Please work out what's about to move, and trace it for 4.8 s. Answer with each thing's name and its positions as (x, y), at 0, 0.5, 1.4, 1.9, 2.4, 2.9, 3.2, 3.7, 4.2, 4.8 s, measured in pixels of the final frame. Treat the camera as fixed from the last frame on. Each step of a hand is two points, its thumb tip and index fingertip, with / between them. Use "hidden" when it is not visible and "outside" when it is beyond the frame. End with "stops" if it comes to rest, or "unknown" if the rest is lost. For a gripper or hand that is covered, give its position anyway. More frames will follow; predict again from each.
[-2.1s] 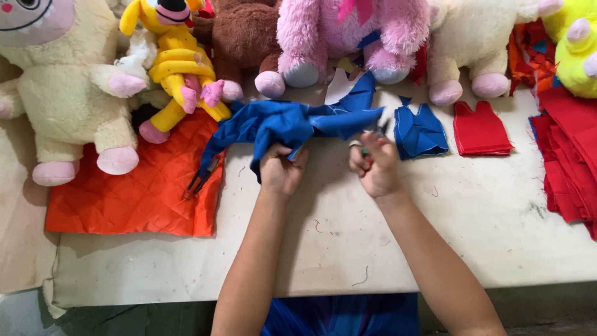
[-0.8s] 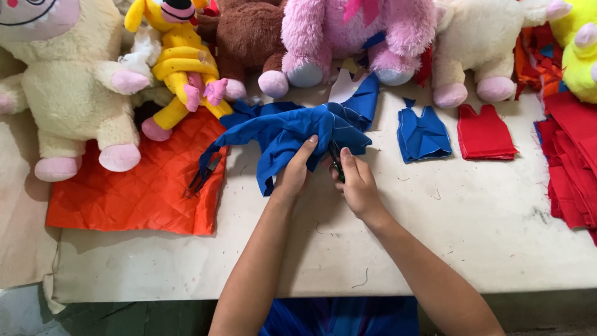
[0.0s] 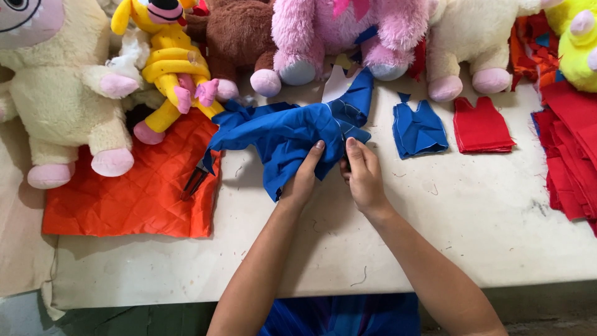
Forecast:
large blue fabric with chalk lines: (289, 135) (288, 134) (288, 134) (286, 133) (291, 133) (291, 133) (291, 131) (294, 131) (306, 161) (278, 176)
red-handled thread snips: (345, 159) (340, 159) (343, 158) (342, 161) (343, 160) (355, 154) (350, 152) (329, 166) (376, 116) (337, 110)
left hand: (322, 149)/(305, 136) (319, 141)/(303, 130) (310, 144)/(301, 132) (309, 142)/(299, 130) (305, 141)/(301, 132) (279, 126)/(282, 123) (274, 122)/(274, 122) (287, 139)/(284, 146) (303, 216)/(307, 191) (349, 273)/(354, 245)
right hand: (351, 137)/(338, 162) (343, 139)/(334, 164) (350, 139)/(336, 162) (348, 142)/(336, 164) (350, 143)/(336, 164) (335, 154)/(350, 162) (346, 157)/(350, 153) (323, 171)/(329, 160) (359, 109)/(342, 112) (318, 122)/(338, 101)

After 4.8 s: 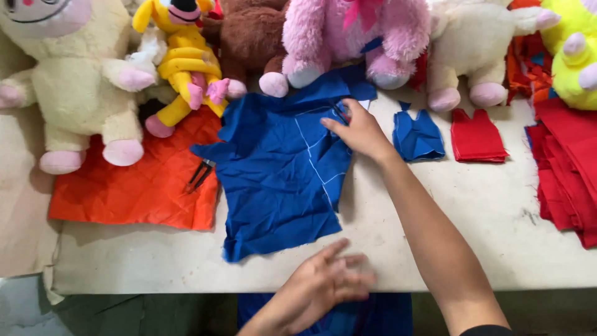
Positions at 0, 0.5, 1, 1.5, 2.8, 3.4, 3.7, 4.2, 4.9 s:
large blue fabric with chalk lines: (280, 173) (295, 175) (296, 179) (306, 171) (289, 151) stops
red-handled thread snips: (340, 112) (359, 139) (364, 169) (387, 124) (342, 165) (341, 165) (340, 163) (343, 155) (343, 154)
left hand: (346, 265)/(351, 241) (311, 115)/(314, 104) (329, 130)/(311, 106) (320, 114)/(312, 98) (332, 184)/(329, 166) (326, 179)/(331, 171) (328, 180)/(332, 171) stops
right hand: (322, 122)/(341, 104) (336, 143)/(337, 138) (352, 176)/(367, 169) (376, 136)/(395, 121) (343, 155)/(344, 180) (343, 155)/(344, 182) (343, 159)/(346, 185) (339, 150)/(342, 179) (338, 149)/(341, 177)

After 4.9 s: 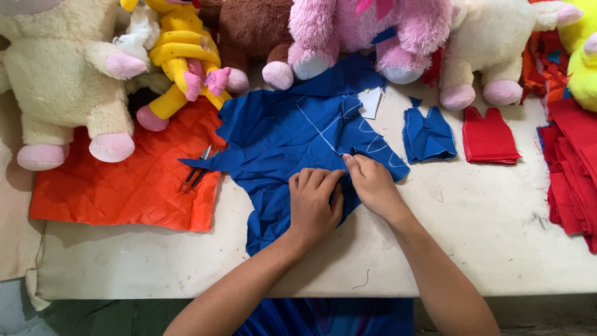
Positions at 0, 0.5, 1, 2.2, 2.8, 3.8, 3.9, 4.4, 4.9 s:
large blue fabric with chalk lines: (292, 153) (297, 155) (297, 154) (296, 156) (302, 160) (307, 165) (307, 165) (326, 175) (321, 172)
red-handled thread snips: (352, 156) (352, 155) (353, 155) (349, 156) (348, 154) (345, 157) (345, 157) (364, 168) (347, 152)
left hand: (337, 186)/(343, 175) (342, 187)/(348, 177) (342, 189)/(349, 178) (346, 192)/(352, 182) (353, 201)/(356, 204) (367, 214)/(369, 223) (367, 216)/(369, 224) (344, 180)/(334, 141) (344, 183)/(313, 122)
right hand: (346, 151)/(349, 180) (342, 154)/(350, 181) (349, 152)/(347, 175) (344, 155)/(346, 178) (346, 154)/(342, 174) (345, 154)/(350, 181) (344, 154)/(350, 181) (366, 157)/(367, 186) (347, 147)/(352, 167)

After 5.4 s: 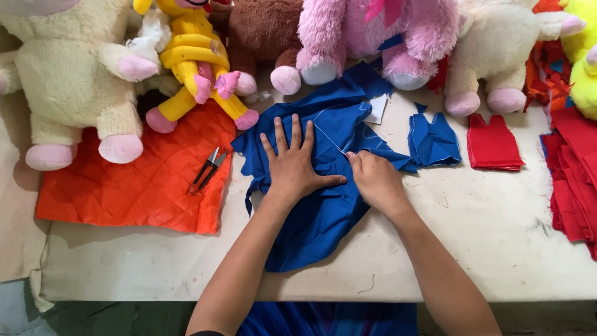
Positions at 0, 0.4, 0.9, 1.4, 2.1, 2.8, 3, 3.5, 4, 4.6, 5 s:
red-handled thread snips: (350, 156) (352, 158) (346, 151) (338, 146) (329, 136) (322, 129) (321, 129) (321, 126) (319, 124) (320, 126) (371, 122)
left hand: (347, 181)/(310, 121) (348, 182)/(310, 121) (348, 181)/(309, 121) (344, 180)/(307, 122) (344, 179)/(303, 121) (346, 179)/(300, 120) stops
right hand: (350, 150)/(355, 171) (354, 151)/(359, 176) (345, 147)/(350, 164) (335, 144)/(347, 159) (328, 131)/(341, 147) (323, 125)/(334, 138) (323, 126)/(336, 140) (321, 121)/(330, 139) (320, 120)/(329, 136) (318, 123)/(332, 137) (351, 141)/(377, 135)

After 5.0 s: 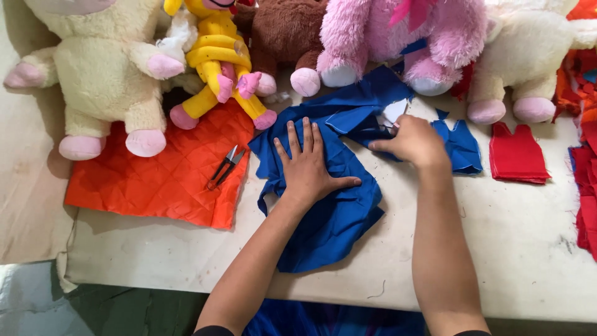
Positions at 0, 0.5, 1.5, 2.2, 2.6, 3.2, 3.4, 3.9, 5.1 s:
large blue fabric with chalk lines: (334, 173) (335, 189) (325, 156) (333, 168) (339, 175) (347, 165) (352, 166) (345, 160) (344, 155)
red-handled thread snips: (388, 129) (444, 117) (367, 125) (363, 115) (364, 115) (375, 126) (379, 122) (372, 120) (374, 125)
left hand: (361, 183)/(314, 124) (340, 145)/(305, 150) (325, 113)/(305, 55) (345, 93)/(316, 75) (344, 85)/(326, 36) (366, 110)/(352, 42) (365, 112)/(345, 34) (356, 110)/(329, 34) (372, 122)/(307, 27)
right hand: (367, 146)/(394, 141) (422, 142)/(430, 116) (368, 124)/(358, 138) (377, 97)/(360, 141) (373, 102)/(371, 136) (394, 113)/(366, 148) (392, 114)/(364, 148) (379, 120)/(369, 152) (387, 124)/(369, 128)

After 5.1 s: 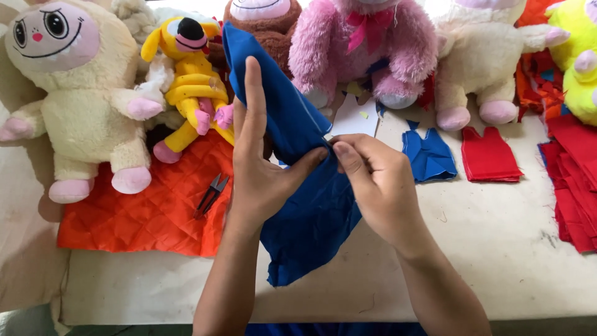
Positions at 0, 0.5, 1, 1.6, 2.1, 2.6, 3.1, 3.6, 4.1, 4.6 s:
large blue fabric with chalk lines: (306, 177) (306, 171) (314, 160) (323, 164) (333, 167) (318, 185) (322, 190) (318, 229) stops
red-handled thread snips: (331, 147) (334, 149) (341, 144) (350, 135) (356, 132) (338, 148) (372, 117) (396, 122) (339, 170) (333, 171)
small blue fabric piece: hidden hidden hidden hidden hidden hidden hidden (327, 147) (300, 132) (291, 125)
left hand: (329, 144)/(253, 70) (337, 154)/(256, 72) (348, 165)/(277, 77) (364, 174)/(303, 85) (370, 181)/(316, 91) (284, 120)/(286, 77) (309, 156)/(310, 99) (296, 125)/(305, 96) (301, 137)/(273, 79) (299, 133)/(264, 79)
right hand: (340, 146)/(329, 149) (340, 145)/(329, 149) (347, 141)/(350, 173) (357, 134)/(368, 174) (365, 129)/(382, 170) (348, 139)/(352, 173) (362, 138)/(353, 128) (367, 121)/(376, 108) (352, 143)/(339, 194) (336, 145)/(328, 185)

